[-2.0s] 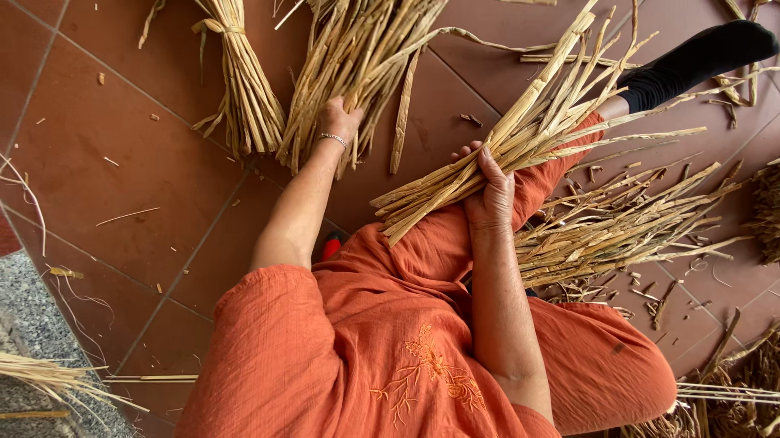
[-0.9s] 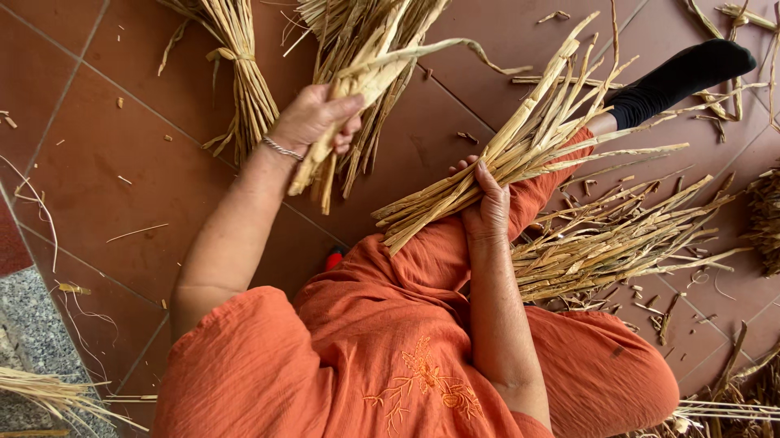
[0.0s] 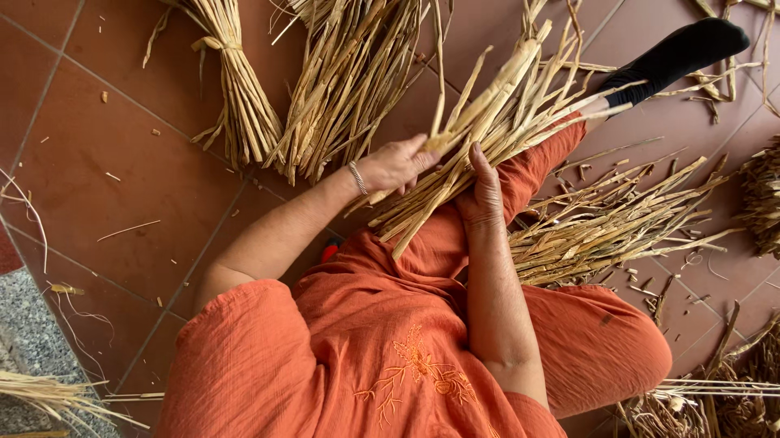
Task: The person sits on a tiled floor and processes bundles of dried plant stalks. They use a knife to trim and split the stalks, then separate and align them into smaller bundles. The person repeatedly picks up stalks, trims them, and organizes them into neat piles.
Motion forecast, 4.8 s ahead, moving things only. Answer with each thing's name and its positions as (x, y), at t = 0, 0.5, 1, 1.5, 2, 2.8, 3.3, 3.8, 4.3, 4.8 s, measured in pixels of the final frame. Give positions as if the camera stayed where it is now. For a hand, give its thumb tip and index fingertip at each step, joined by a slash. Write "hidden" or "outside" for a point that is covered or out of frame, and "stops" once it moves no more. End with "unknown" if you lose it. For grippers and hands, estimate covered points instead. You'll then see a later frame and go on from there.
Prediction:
large bundle of dried stalks: (487, 140) (491, 142) (577, 165) (512, 155) (503, 141) (502, 143) (502, 138) (505, 139) stops
long thin dried stalk: hidden hidden hidden (343, 55) (421, 79) (502, 71) stops
few pale dried stalks: hidden hidden hidden hidden hidden hidden (302, 50) (365, 90) (268, 19) (314, 67)
left hand: (440, 155)/(433, 133) (421, 165)/(422, 168) (328, 126)/(324, 98) (312, 109)/(312, 93) (390, 129)/(394, 114) (337, 123)/(338, 113) (307, 101)/(303, 103) (341, 162)/(348, 165) (263, 45)/(280, 26) (307, 121)/(300, 121)
right hand: (475, 146)/(464, 140) (466, 145)/(464, 144) (578, 185)/(575, 150) (493, 151)/(489, 139) (478, 146)/(477, 134) (472, 151)/(473, 134) (473, 151)/(473, 135) (481, 150)/(474, 133) stops

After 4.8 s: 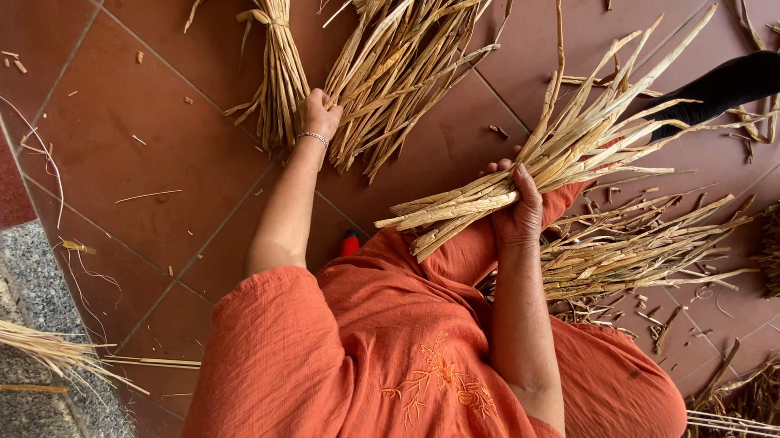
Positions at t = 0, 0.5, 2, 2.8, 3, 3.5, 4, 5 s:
handful of dried stalks: hidden hidden hidden (363, 41) (365, 42) (358, 43) (387, 66) (327, 46)
left hand: (339, 109)/(332, 108) (341, 105)/(347, 98) (355, 100)/(352, 69) (344, 99)/(340, 99) (347, 98)/(336, 96) (344, 97)/(340, 100) (389, 118)/(377, 118) (327, 81)/(325, 85)

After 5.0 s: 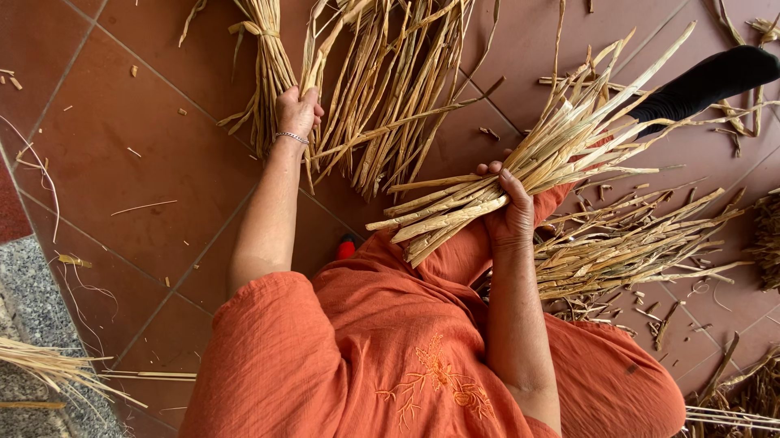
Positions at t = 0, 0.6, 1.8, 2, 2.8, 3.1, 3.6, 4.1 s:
handful of dried stalks: (317, 55) (334, 52) (349, 65) (316, 59) (319, 45) (361, 71) (369, 68) (370, 66)
left hand: (317, 89)/(316, 93) (328, 89)/(327, 96) (345, 105)/(343, 108) (318, 97)/(314, 95) (316, 76)/(310, 75) (356, 124)/(346, 117) (369, 117)/(360, 116) (374, 113)/(371, 111)

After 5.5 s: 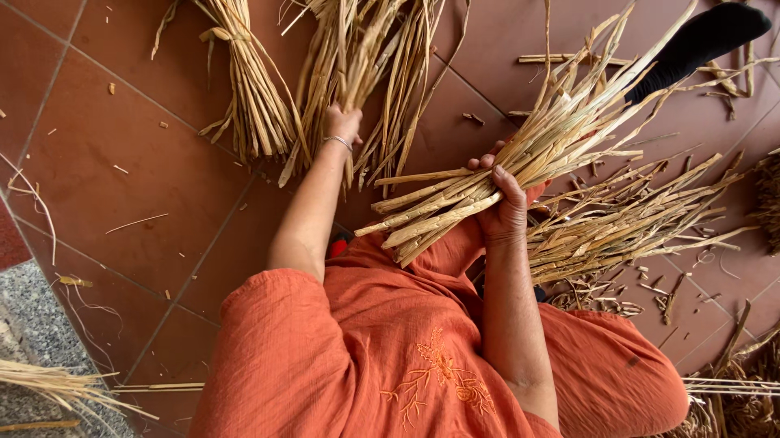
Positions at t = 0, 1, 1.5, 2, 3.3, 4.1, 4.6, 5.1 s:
large bundle of dried stalks: (530, 151) (527, 149) (529, 154) (525, 150) (526, 154) (534, 167) (529, 157) (516, 157)
handful of dried stalks: (362, 61) (348, 56) (374, 65) (350, 61) (382, 66) (418, 79) (389, 63) (492, 121)
left hand: (361, 110)/(357, 106) (354, 98)/(351, 92) (360, 107)/(351, 114) (348, 104)/(341, 100) (370, 98)/(373, 107) (412, 133)/(404, 130) (386, 97)/(385, 93) (450, 183)/(445, 143)
right hand: (497, 171)/(498, 144) (492, 170)/(493, 144) (492, 172)/(494, 146) (490, 170)/(491, 144) (495, 169)/(493, 145) (504, 183)/(500, 161) (500, 176)/(499, 148) (500, 175)/(490, 147)

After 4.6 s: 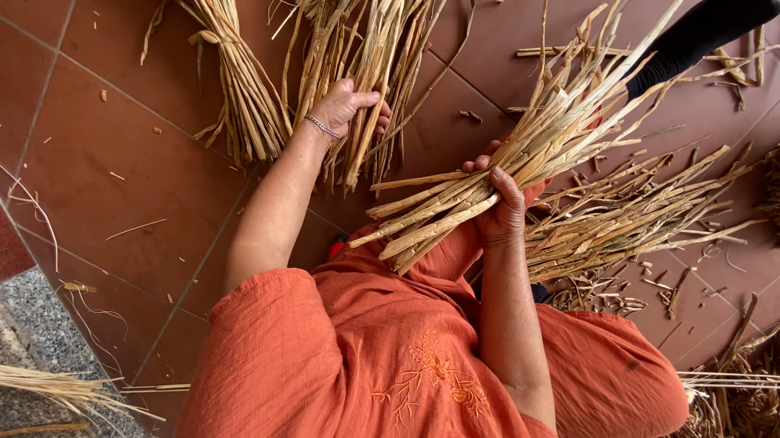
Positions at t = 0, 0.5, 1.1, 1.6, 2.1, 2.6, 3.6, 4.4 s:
large bundle of dried stalks: (524, 152) (521, 161) (561, 207) (649, 324) outside outside (698, 134) (749, 270)
handful of dried stalks: (380, 58) (486, 116) hidden hidden hidden hidden hidden hidden
left hand: (379, 94)/(378, 89) (445, 181)/(440, 139) (438, 213)/(465, 144) (448, 266)/(504, 211) (597, 348)/(741, 325) (641, 211)/(704, 160) (623, 144)/(621, 140) (536, 177)/(517, 179)
right hand: (495, 173)/(494, 144) (496, 171)/(486, 142) (523, 200)/(496, 146) (625, 272)/(599, 181) outside (707, 219)/(747, 206) (598, 212)/(652, 146) (641, 239)/(633, 220)

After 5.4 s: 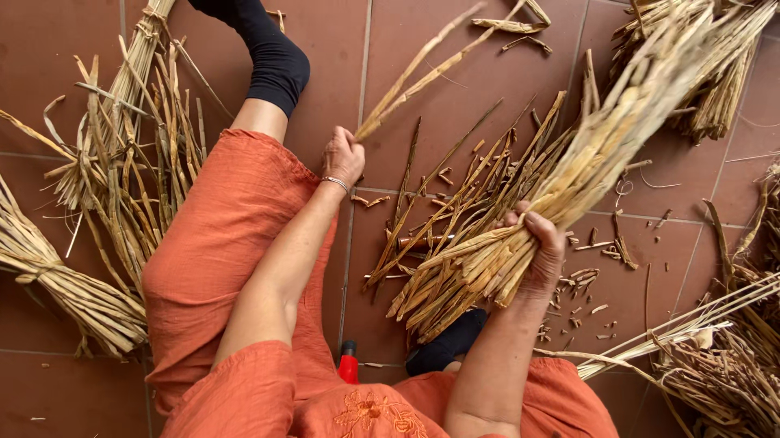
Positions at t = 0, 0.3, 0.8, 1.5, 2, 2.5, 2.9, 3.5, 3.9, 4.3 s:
large bundle of dried stalks: (579, 176) (594, 99) (379, 49) (395, 75) (366, 58) stops
pair of long dried stalks: (408, 83) (279, 26) (127, 5) (335, 108) (298, 61) (318, 8) (302, 43) (359, 217) (387, 273) (400, 312)
bent dried stalk: (518, 22) (518, 22) (518, 22) (518, 22) (518, 22) (525, 27) outside (385, 317) (404, 352) (433, 315)
left hand: (356, 139)/(350, 134) (295, 56)/(306, 74) (179, 62)/(188, 58) (360, 188)/(357, 186) (322, 118)/(330, 114) (331, 131)/(343, 126) (328, 94)/(340, 95) (372, 234)/(383, 239) (401, 274)/(398, 273) (406, 305)/(406, 290)
right hand: (533, 218)/(537, 201) (533, 131)/(571, 96) (358, 131)/(386, 98) (375, 108)/(387, 86) (371, 105)/(392, 92) (486, 61)/(480, 41) (683, 5)/(719, 8) (404, 276)/(402, 274) (399, 322)/(394, 322) (430, 301)/(395, 283)

